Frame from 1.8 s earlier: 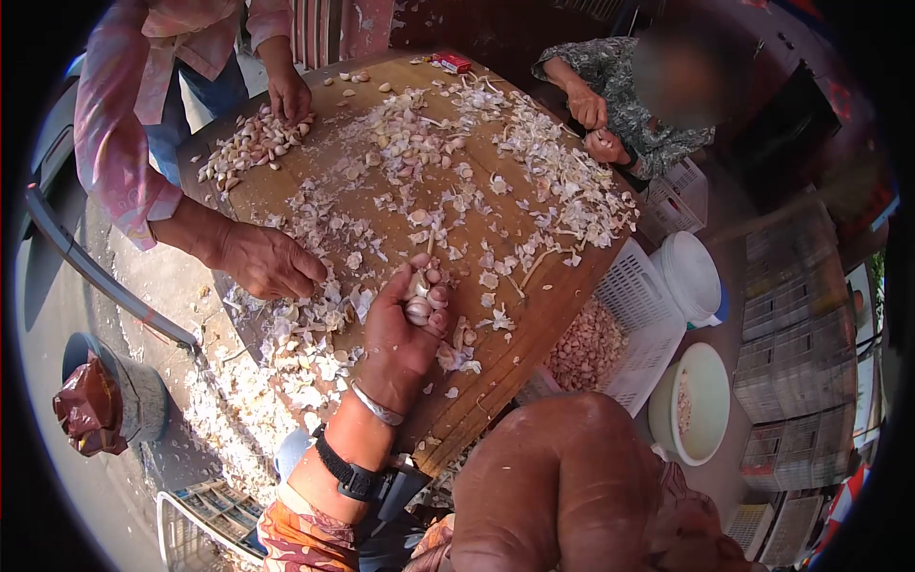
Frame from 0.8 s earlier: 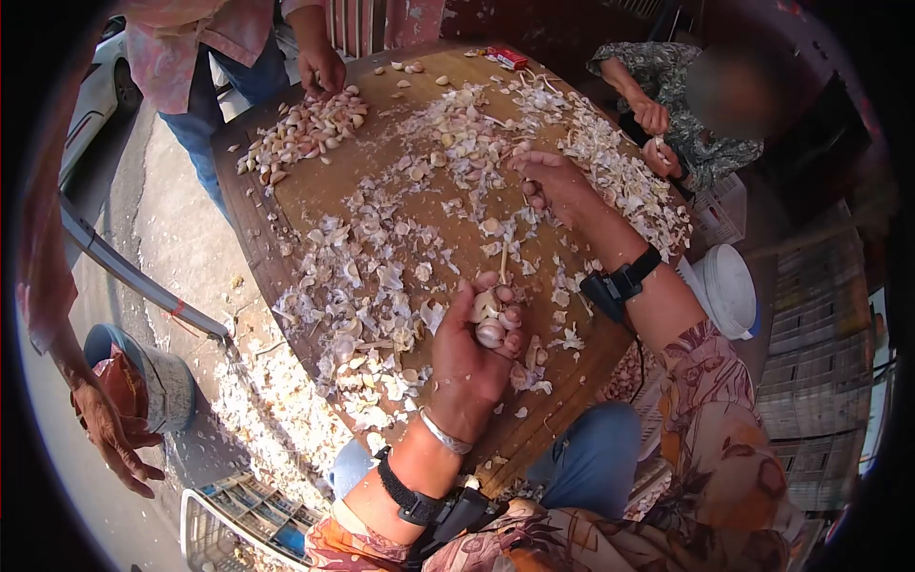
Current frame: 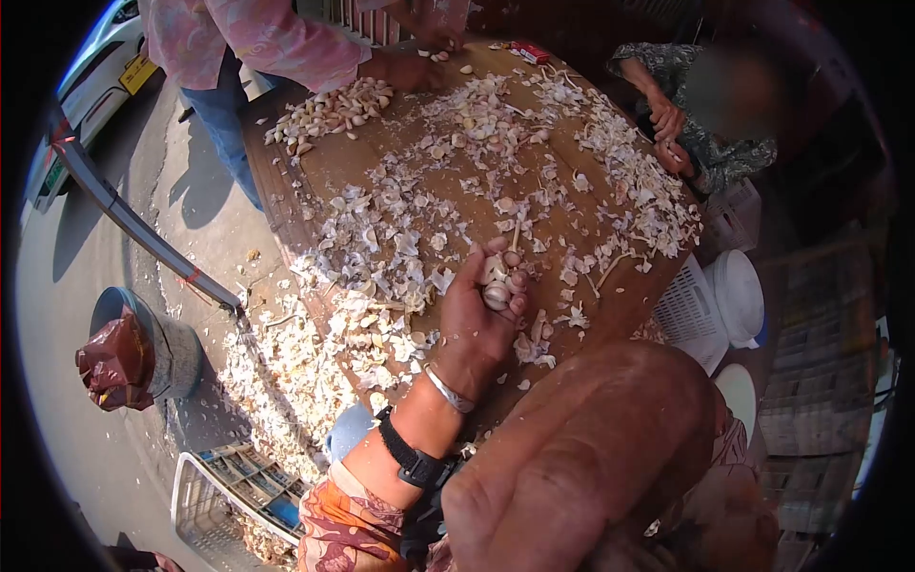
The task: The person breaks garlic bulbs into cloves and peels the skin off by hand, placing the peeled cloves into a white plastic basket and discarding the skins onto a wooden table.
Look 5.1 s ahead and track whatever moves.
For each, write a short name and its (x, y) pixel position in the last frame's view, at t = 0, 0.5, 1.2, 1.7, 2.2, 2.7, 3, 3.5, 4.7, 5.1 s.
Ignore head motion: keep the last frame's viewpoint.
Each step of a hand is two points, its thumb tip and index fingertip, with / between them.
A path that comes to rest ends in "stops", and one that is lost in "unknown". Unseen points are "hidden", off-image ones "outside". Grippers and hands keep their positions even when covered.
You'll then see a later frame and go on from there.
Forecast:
handful of garlic cloves with stem: (499, 282) (508, 283) (694, 366) hidden hidden hidden hidden hidden hidden hidden
small handful of pale garlic cloves: hidden hidden hidden hidden hidden (529, 363) (509, 303) (443, 286) hidden (422, 234)
left hand: (475, 250)/(500, 244) (487, 248)/(510, 247) (702, 346)/(691, 335) (630, 438)/(635, 420) (542, 297)/(532, 289) (526, 342)/(534, 327) (508, 271)/(516, 260) (425, 269)/(430, 248) (471, 245)/(477, 243) (402, 230)/(417, 213)
right hand: outside outside (739, 398)/(732, 389) outside unknown

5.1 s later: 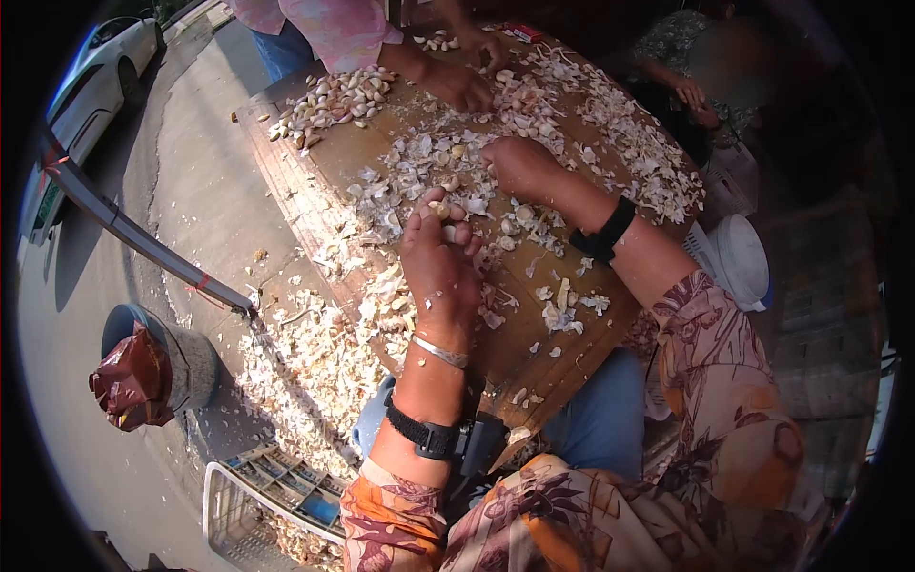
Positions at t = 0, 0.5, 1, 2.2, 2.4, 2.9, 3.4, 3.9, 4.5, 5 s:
small handful of pale garlic cloves: (448, 212) (453, 223) (522, 251) hidden hidden hidden hidden hidden hidden hidden
left hand: (429, 209)/(441, 192) (409, 222)/(444, 194) (497, 239)/(519, 223) (418, 213)/(430, 206) (385, 225)/(393, 218) (433, 224)/(438, 214) (424, 221)/(432, 213) (411, 224)/(417, 215) (442, 220)/(451, 213) (580, 249)/(576, 234)
right hand: (495, 169)/(492, 164) (494, 212)/(488, 208) (578, 236)/(565, 234) (484, 175)/(479, 165) (458, 169)/(456, 160) (587, 219)/(582, 216) (541, 229)/(550, 179) (527, 229)/(530, 171) (584, 203)/(574, 171) (585, 251)/(575, 236)

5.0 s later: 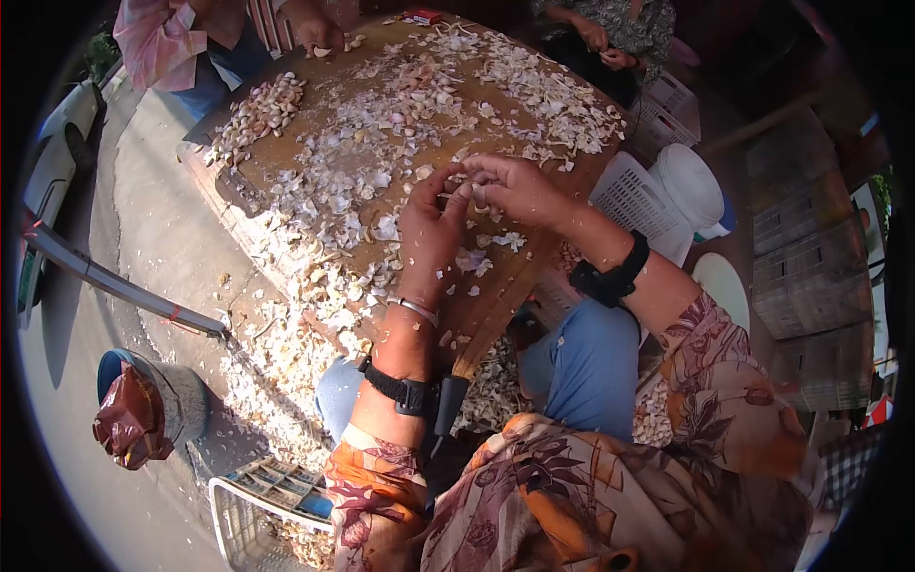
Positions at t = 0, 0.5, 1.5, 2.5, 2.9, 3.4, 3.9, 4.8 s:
left hand: (465, 187)/(462, 175) (478, 202)/(475, 198) (424, 185)/(439, 187) (506, 245)/(505, 235) (512, 176)/(506, 170) (482, 230)/(481, 221) (467, 245)/(463, 232) (580, 238)/(572, 222)
right hand: (474, 189)/(464, 178) (480, 207)/(475, 193) (463, 188)/(450, 181) (514, 233)/(500, 245) (551, 168)/(539, 170) (500, 215)/(494, 228) (469, 225)/(461, 228) (495, 181)/(493, 178)

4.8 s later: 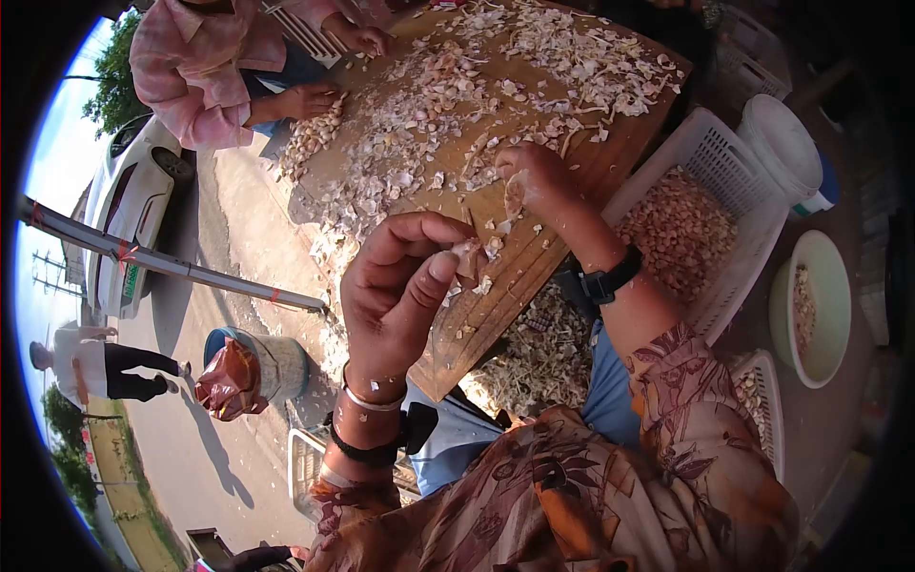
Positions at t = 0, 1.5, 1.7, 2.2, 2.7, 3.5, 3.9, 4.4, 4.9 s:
left hand: (444, 258)/(452, 237) (371, 183)/(372, 181) (382, 163)/(378, 163) (375, 162)/(376, 175) (537, 248)/(549, 248) (695, 296)/(705, 286) (399, 277)/(383, 244) (331, 217)/(308, 194) (337, 226)/(345, 209)
right hand: (503, 167)/(503, 164) (488, 184)/(485, 178) (496, 157)/(490, 157) (550, 132)/(498, 148) (706, 310)/(688, 318) (702, 267)/(678, 257) (643, 212)/(649, 183) (425, 265)/(409, 226) (445, 242)/(433, 219)

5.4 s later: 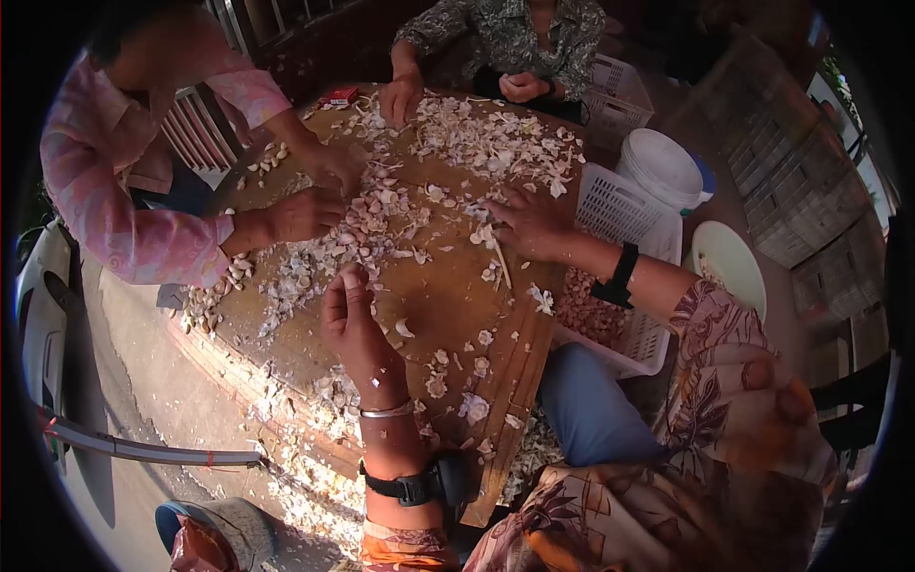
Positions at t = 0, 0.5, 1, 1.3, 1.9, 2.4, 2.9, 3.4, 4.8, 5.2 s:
left hand: (351, 278)/(361, 267) (314, 301)/(318, 287) (319, 308)/(320, 295) (319, 309)/(324, 293) (321, 310)/(320, 297) (312, 311)/(314, 300) (307, 313)/(310, 301) (287, 327)/(290, 314) (312, 315)/(320, 301) (316, 313)/(323, 299)
right hand: (498, 235)/(487, 204) (450, 211)/(432, 191) (360, 223)/(352, 222) (360, 244)/(358, 241) (334, 243)/(330, 242) (313, 266)/(313, 258) (310, 561)/(295, 556) (324, 265)/(317, 259) (410, 227)/(403, 228) (405, 255)/(398, 252)

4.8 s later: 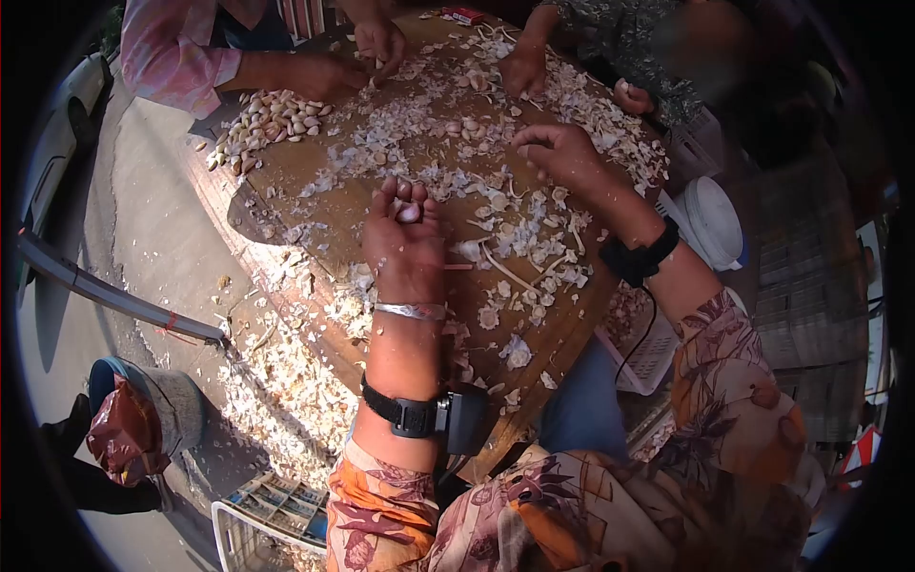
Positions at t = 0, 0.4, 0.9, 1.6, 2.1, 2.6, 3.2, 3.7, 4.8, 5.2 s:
purple-skinned garlic cloves: (407, 212) (419, 213) (443, 216) (385, 205) hidden hidden hidden hidden (441, 201) hidden
small garlic clove: hidden hidden hidden hidden (485, 207) (499, 181) hidden hidden hidden hidden
left hand: (383, 193)/(399, 182) (389, 192)/(405, 181) (421, 188)/(433, 183) (360, 188)/(369, 178) (372, 185)/(382, 177) (484, 180)/(483, 175) (513, 205)/(511, 194) (451, 177)/(461, 167) (411, 174)/(425, 171) (606, 247)/(613, 241)
right hand: (526, 152)/(516, 151) (503, 177)/(496, 171) (484, 129)/(481, 125) (472, 153)/(468, 150) (489, 212)/(482, 205) (502, 181)/(497, 171) (521, 193)/(519, 181) (537, 153)/(530, 149) (508, 129)/(493, 131) (620, 245)/(609, 215)

